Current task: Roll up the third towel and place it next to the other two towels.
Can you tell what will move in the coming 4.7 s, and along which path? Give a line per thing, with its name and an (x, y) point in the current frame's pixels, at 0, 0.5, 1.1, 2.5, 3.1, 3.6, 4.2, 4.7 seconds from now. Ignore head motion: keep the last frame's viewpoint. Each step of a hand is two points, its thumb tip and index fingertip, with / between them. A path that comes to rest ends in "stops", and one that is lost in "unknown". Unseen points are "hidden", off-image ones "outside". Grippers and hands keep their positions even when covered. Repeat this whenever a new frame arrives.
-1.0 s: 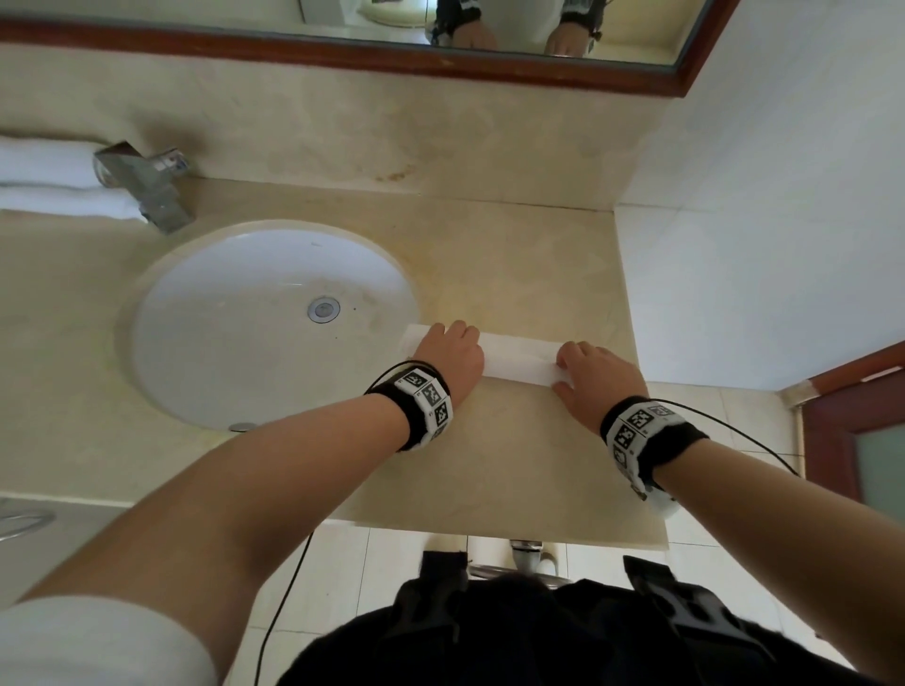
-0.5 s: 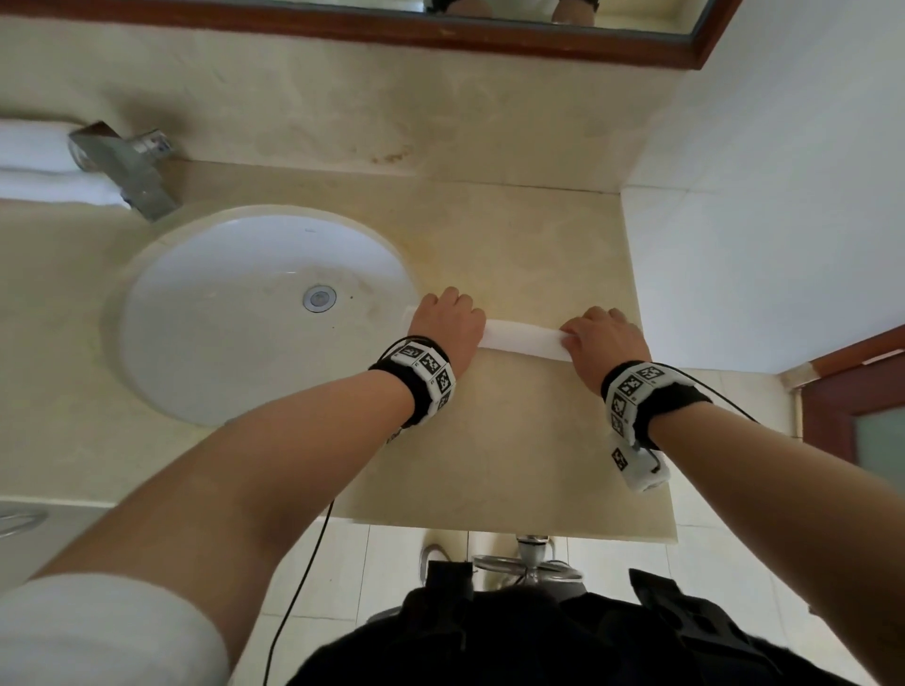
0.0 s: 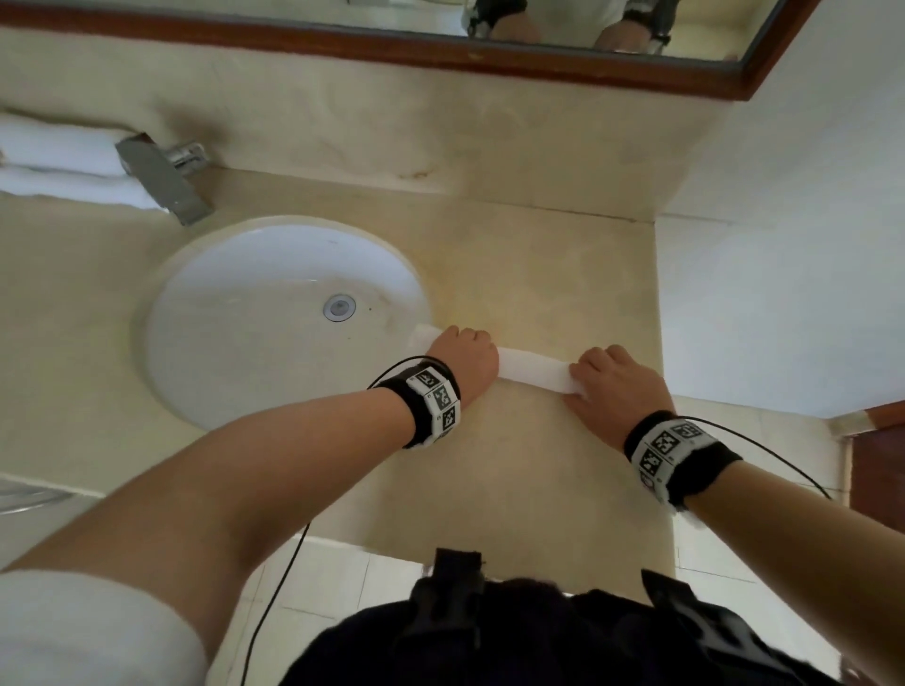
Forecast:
thin rolled white towel: (516, 366) (454, 338) (124, 285) (68, 203) (47, 197) (65, 201) (73, 199) (79, 200)
left hand: (476, 352)/(475, 352) (408, 325)/(416, 317) (55, 299)/(73, 289) (21, 226)/(26, 215) (17, 206)/outside (49, 211)/(7, 171) (51, 203)/(30, 164) (55, 202)/(47, 174)
right hand: (571, 403)/(583, 389) (519, 351)/(514, 338) (195, 293)/(186, 275) (120, 212)/(109, 198) (89, 253)/(85, 209) (115, 214)/(75, 164) (114, 205)/(83, 175) (111, 199)/(93, 174)

